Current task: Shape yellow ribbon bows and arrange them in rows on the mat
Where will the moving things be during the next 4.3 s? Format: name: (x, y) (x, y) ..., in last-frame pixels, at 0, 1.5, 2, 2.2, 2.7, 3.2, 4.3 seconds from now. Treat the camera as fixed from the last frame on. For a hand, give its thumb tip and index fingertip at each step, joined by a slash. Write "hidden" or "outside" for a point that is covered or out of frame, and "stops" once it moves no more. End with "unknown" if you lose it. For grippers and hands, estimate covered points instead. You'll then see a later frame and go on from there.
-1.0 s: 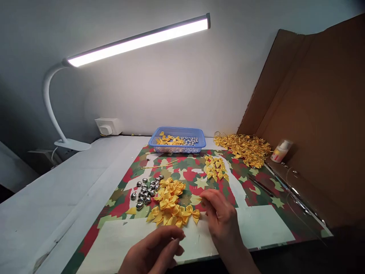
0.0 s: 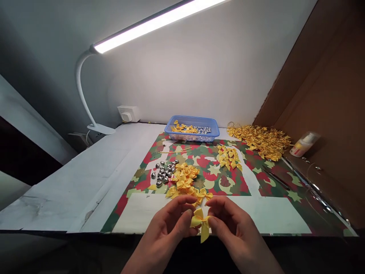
yellow ribbon bow: (201, 224) (213, 147) stops
yellow ribbon bow: (203, 196) (203, 196) (203, 196) (203, 196) (197, 202) (191, 218) (198, 216)
right hand: (209, 214)/(204, 208) (215, 144)/(217, 142) (215, 155)/(215, 158) (209, 188)/(208, 190) (205, 204)/(206, 211) (197, 211)/(195, 218) (200, 212)/(200, 222)

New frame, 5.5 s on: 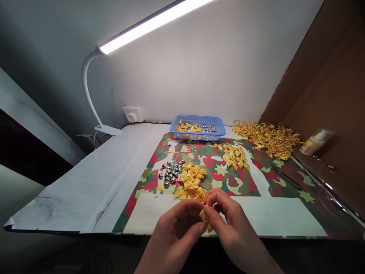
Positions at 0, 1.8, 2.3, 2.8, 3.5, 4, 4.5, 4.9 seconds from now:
yellow ribbon bow: (205, 218) (220, 148) hidden hidden hidden hidden hidden hidden
yellow ribbon bow: hidden hidden hidden hidden (215, 191) (212, 217) (207, 221) (211, 222)
yellow ribbon bow: hidden hidden hidden (202, 168) (221, 174) stops
right hand: (204, 203)/(208, 215) (220, 144)/(221, 142) (205, 170)/(199, 167) (214, 167)/(205, 172) (232, 188)/(220, 191) (222, 209)/(216, 209) (214, 212)/(215, 223) (212, 210)/(213, 227)

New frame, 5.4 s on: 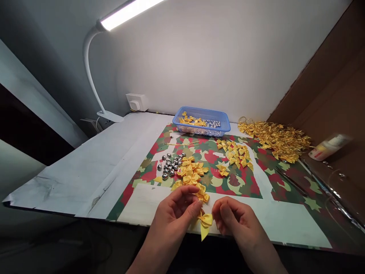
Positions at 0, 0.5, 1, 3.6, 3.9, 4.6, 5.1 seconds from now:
yellow ribbon bow: (223, 169) (223, 169) (223, 169) (219, 167) (210, 178) (190, 218) (190, 228)
left hand: (204, 197)/(201, 191) (204, 201)/(206, 198) (193, 198)/(203, 206) unknown
right hand: (221, 200)/(213, 220) (214, 208)/(218, 233) (206, 210)/(207, 222) (224, 166)/(220, 166) (216, 172)/(217, 178) (200, 208)/(207, 220) (196, 216)/(201, 224)

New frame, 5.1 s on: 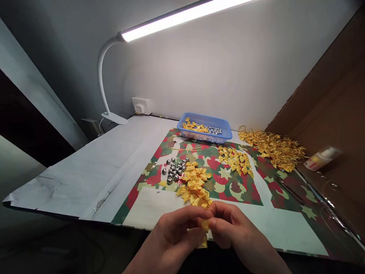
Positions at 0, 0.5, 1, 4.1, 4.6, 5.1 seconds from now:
yellow ribbon bow: (204, 228) (207, 226) (202, 213) (222, 162) hidden hidden
yellow ribbon bow: hidden hidden hidden hidden (201, 174) (208, 178)
left hand: (211, 226)/(215, 215) (213, 226)/(223, 226) (199, 206)/(200, 202) unknown
right hand: (205, 218)/(210, 226) (206, 217)/(212, 223) (205, 210)/(209, 225) (223, 157)/(224, 156) (215, 175)/(210, 174) (215, 176)/(214, 181)

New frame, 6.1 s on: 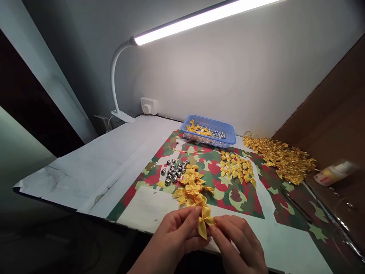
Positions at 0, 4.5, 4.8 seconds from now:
yellow ribbon bow: hidden (207, 189) (203, 207)
left hand: (204, 207)/(208, 213) (194, 210)/(195, 208) (207, 213)/(205, 205)
right hand: (216, 231)/(207, 228) (211, 190)/(211, 204) (204, 211)/(206, 229)

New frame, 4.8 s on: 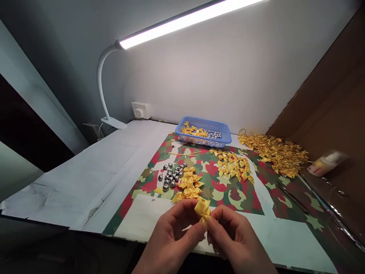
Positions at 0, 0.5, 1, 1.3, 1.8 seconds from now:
yellow ribbon bow: (203, 212) (206, 230) (207, 221) (205, 222) (204, 225)
left hand: (208, 217)/(205, 209) (208, 229)/(214, 226) (210, 223)/(208, 216) (209, 227)/(208, 216) (209, 230)/(212, 223)
right hand: (205, 216)/(208, 234) (211, 219)/(208, 222) (215, 211)/(214, 217) (210, 224)/(208, 228) (206, 221)/(212, 233)

